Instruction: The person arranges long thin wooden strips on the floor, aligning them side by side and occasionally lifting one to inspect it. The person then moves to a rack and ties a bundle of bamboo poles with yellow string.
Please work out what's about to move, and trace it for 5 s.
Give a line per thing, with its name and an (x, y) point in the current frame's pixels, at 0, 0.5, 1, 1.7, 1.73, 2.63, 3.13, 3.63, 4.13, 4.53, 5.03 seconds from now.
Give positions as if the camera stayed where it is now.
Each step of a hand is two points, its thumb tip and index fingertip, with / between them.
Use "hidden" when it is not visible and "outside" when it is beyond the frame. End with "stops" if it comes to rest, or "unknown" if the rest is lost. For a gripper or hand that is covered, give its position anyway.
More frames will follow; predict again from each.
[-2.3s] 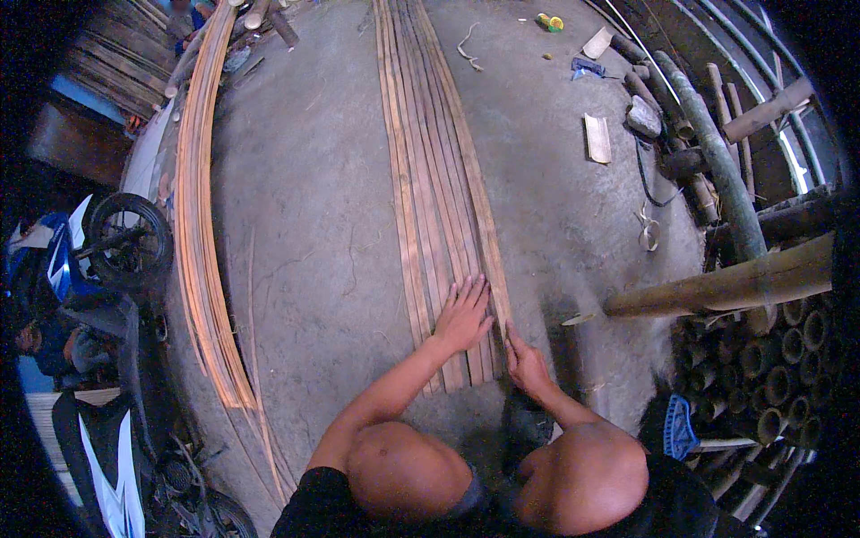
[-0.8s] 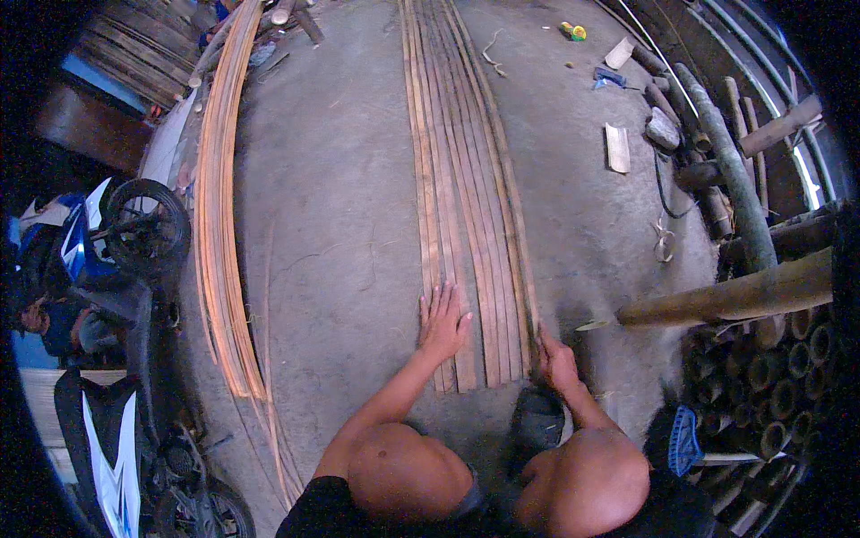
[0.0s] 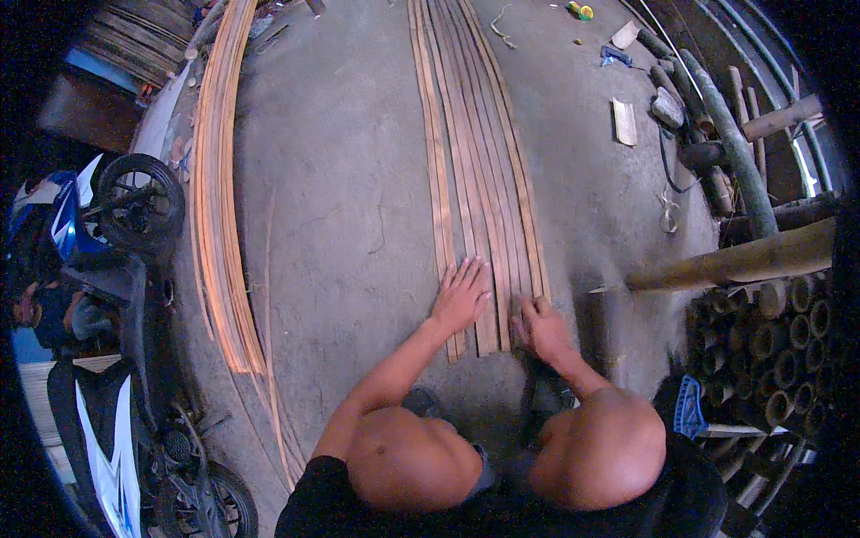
left hand: (488, 296)/(486, 266) (484, 300)/(481, 270) (474, 299)/(465, 268) (469, 308)/(462, 280) (469, 307)/(462, 279) (466, 313)/(463, 284) (462, 312)/(458, 282) (458, 306)/(450, 276) (375, 321)/(350, 309) (316, 318)/(295, 326) (314, 329)/(309, 330)
right hand: (520, 321)/(523, 297) (493, 337)/(502, 305) (494, 333)/(502, 301) (476, 338)/(479, 306) (477, 337)/(479, 305) (478, 328)/(476, 298) (473, 332)/(469, 302) (471, 334)/(470, 303) (474, 330)/(473, 299) stops

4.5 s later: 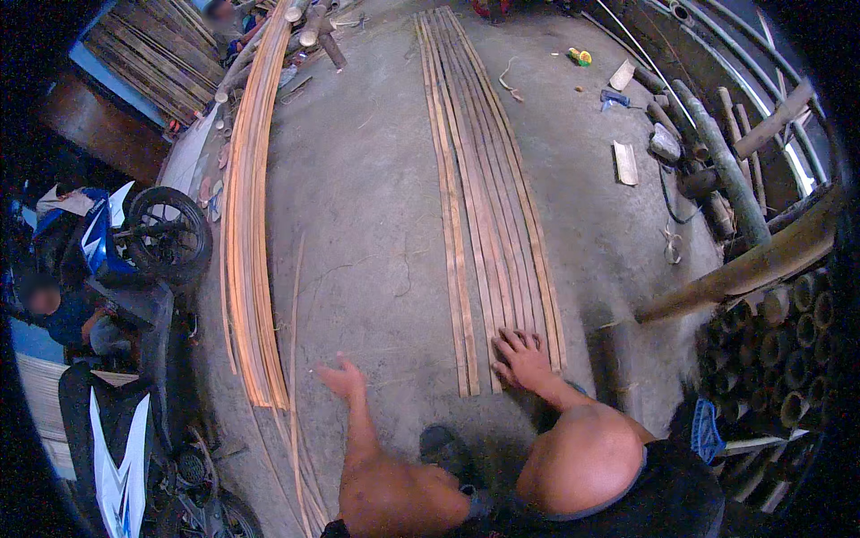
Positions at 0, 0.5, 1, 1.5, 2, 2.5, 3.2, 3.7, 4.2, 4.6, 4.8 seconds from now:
long golden bamboo strip: (454, 222) (454, 222) (447, 229) (510, 210) (551, 210) (543, 205) (539, 215) stops
long golden bamboo strip: (445, 223) (445, 223) (441, 229) (449, 221) (449, 221) (449, 221) (449, 221) (449, 221) (453, 231) (462, 229) (472, 231)
left hand: (340, 358)/(319, 365) (338, 369)/(333, 370) (457, 350)/(450, 344) (482, 336)/(487, 339) (526, 305)/(524, 282) (544, 290)/(538, 261) (546, 309)/(548, 284) (535, 299)/(535, 270) (463, 297)/(449, 282) (470, 282)/(461, 262) (475, 286)/(469, 265)
right hand: (496, 366)/(497, 338) (493, 365)/(496, 337) (475, 374)/(481, 349) (527, 313)/(527, 304) (559, 307)/(561, 292) (555, 308)/(555, 291) (555, 308)/(557, 285) (558, 301)/(561, 279) (518, 354)/(520, 331) (505, 355)/(507, 332) (502, 358)/(506, 336)

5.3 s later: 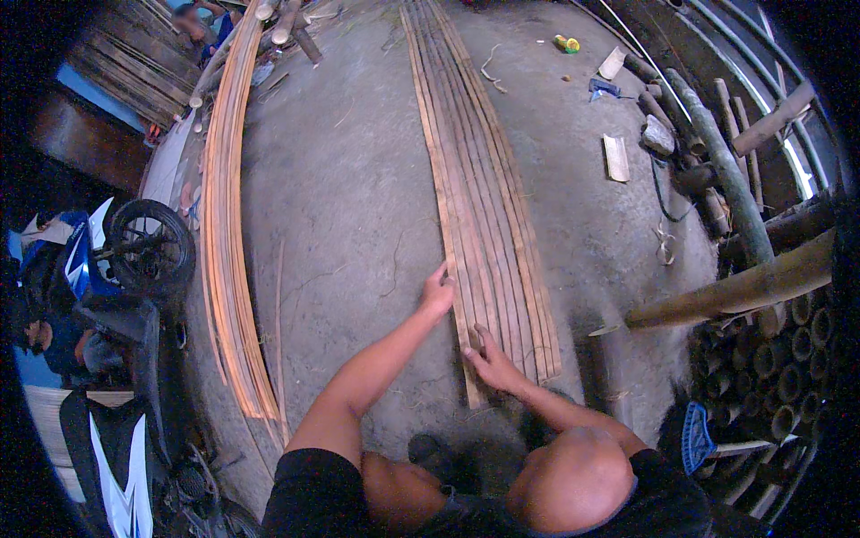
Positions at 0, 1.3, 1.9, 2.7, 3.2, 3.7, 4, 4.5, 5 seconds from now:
long golden bamboo strip: (447, 229) (539, 214) stops
long pale brown bamboo strip: (457, 227) (457, 227) (457, 227) (455, 226) (486, 221) (545, 213) stops
left hand: (452, 277)/(445, 262) (540, 285)/(532, 255) (537, 289)/(532, 260) (462, 267)/(444, 257) (475, 249)/(475, 244) (539, 300)/(538, 270) stops
right hand: (466, 351)/(474, 328) (559, 330)/(562, 307) (556, 324)/(556, 297) (557, 326)/(561, 303) (506, 337)/(512, 319) (558, 323)/(566, 300) (559, 323)/(563, 301) (557, 325)/(558, 298) (556, 315)/(555, 288)

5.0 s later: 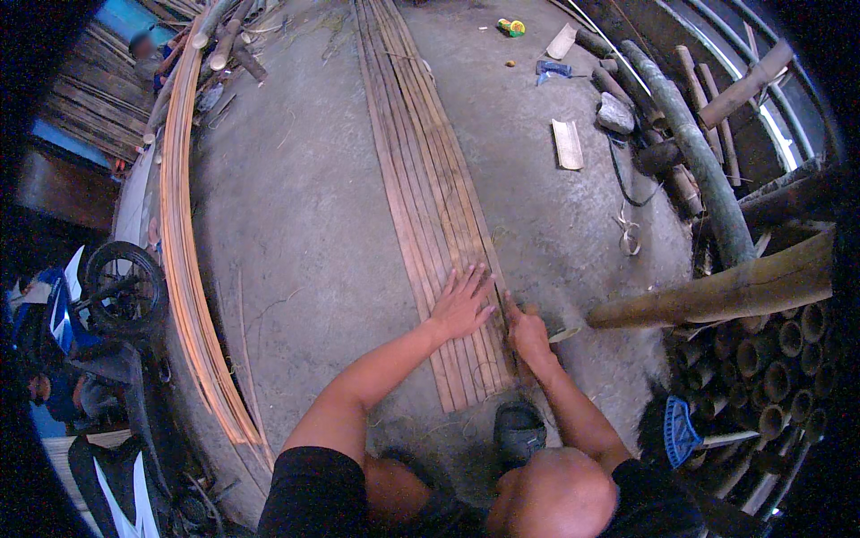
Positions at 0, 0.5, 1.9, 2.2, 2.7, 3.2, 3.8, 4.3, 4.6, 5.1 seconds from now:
long pinkish bamboo strip: (402, 234) (402, 234) (409, 239) (402, 239) (405, 237) (401, 237) (404, 244) (401, 251) (396, 252) (433, 237)
left hand: (492, 309)/(491, 275) (492, 307)/(493, 275) (420, 285)/(413, 279) (406, 269)/(405, 265) (412, 272)/(404, 263) (418, 274)/(409, 261) (416, 277)/(412, 268) (407, 283)/(412, 275) (405, 286)/(410, 281) (428, 289)/(415, 272)
right hand: (511, 319)/(507, 291) (508, 316)/(505, 293) (511, 314)/(519, 284) (511, 314)/(518, 286) (511, 317)/(517, 289) (509, 318)/(517, 289) (445, 368)/(452, 335) (434, 378)/(443, 342) (429, 381)/(434, 346) (468, 361)/(478, 336)

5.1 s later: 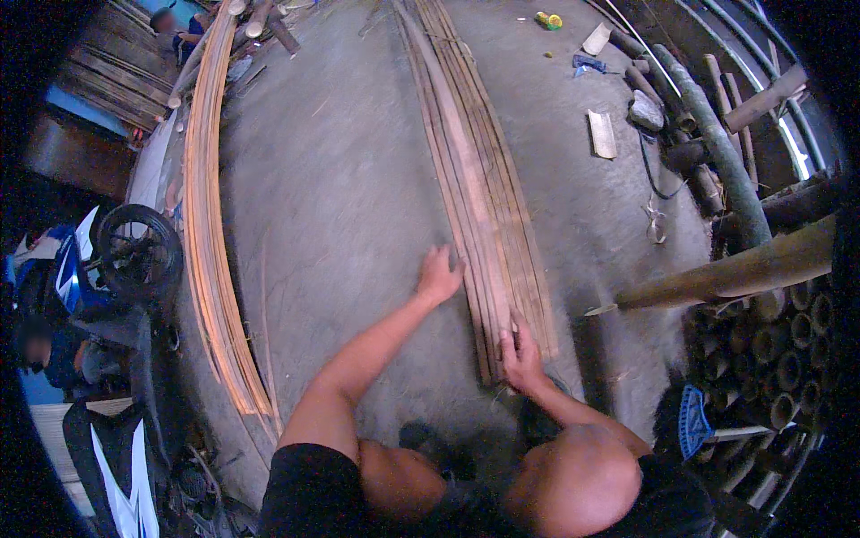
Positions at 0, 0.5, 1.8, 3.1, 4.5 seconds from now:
long pale brown bamboo strip: (528, 198) (528, 198) (528, 198) (528, 198) (493, 191)
long pinkish bamboo strip: (482, 204) (528, 199) (534, 196) (540, 208) (326, 227)
left hand: (464, 262)/(452, 244) (538, 283)/(537, 254) (530, 293)/(533, 265) (529, 294)/(526, 257) (334, 314)/(336, 315)
right hand: (504, 334)/(513, 310) (556, 316)/(560, 294) (549, 316)/(553, 292) (559, 308)/(563, 307) (527, 310)/(533, 284)

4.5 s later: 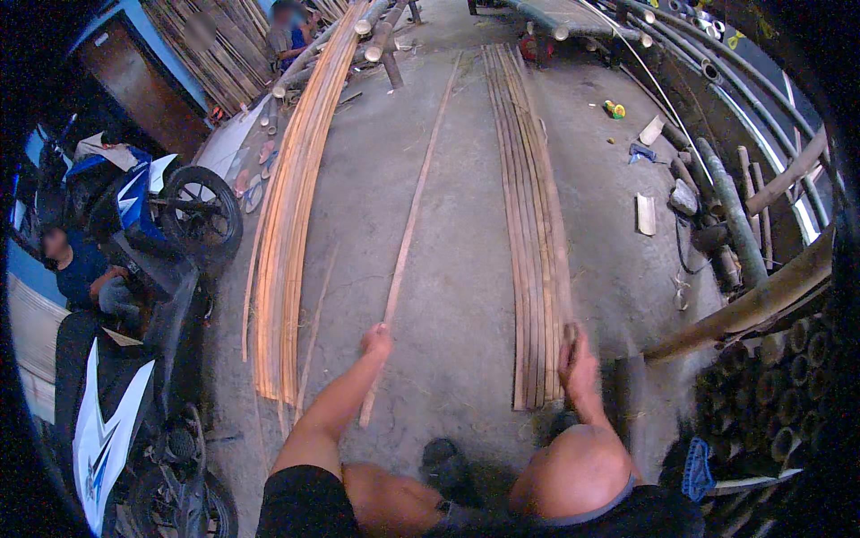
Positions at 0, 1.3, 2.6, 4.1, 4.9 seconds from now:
long golden bamboo strip: (564, 260) (564, 260) (541, 246) (471, 254) (471, 254)
long golden bamboo strip: hidden (576, 262) (394, 236) (407, 236) (407, 236)
long pale brown bamboo strip: (560, 246) (466, 254) stops
long pinkish bamboo strip: (404, 249) (424, 247) stops
left hand: (390, 327)/(390, 330) (520, 328)/(506, 314) (378, 310)/(369, 307) (457, 304)/(452, 300) (497, 318)/(493, 315)
right hand: (573, 348)/(581, 326) (577, 362)/(584, 358) (549, 359)/(557, 335) (554, 364)/(567, 354) (566, 359)/(581, 347)

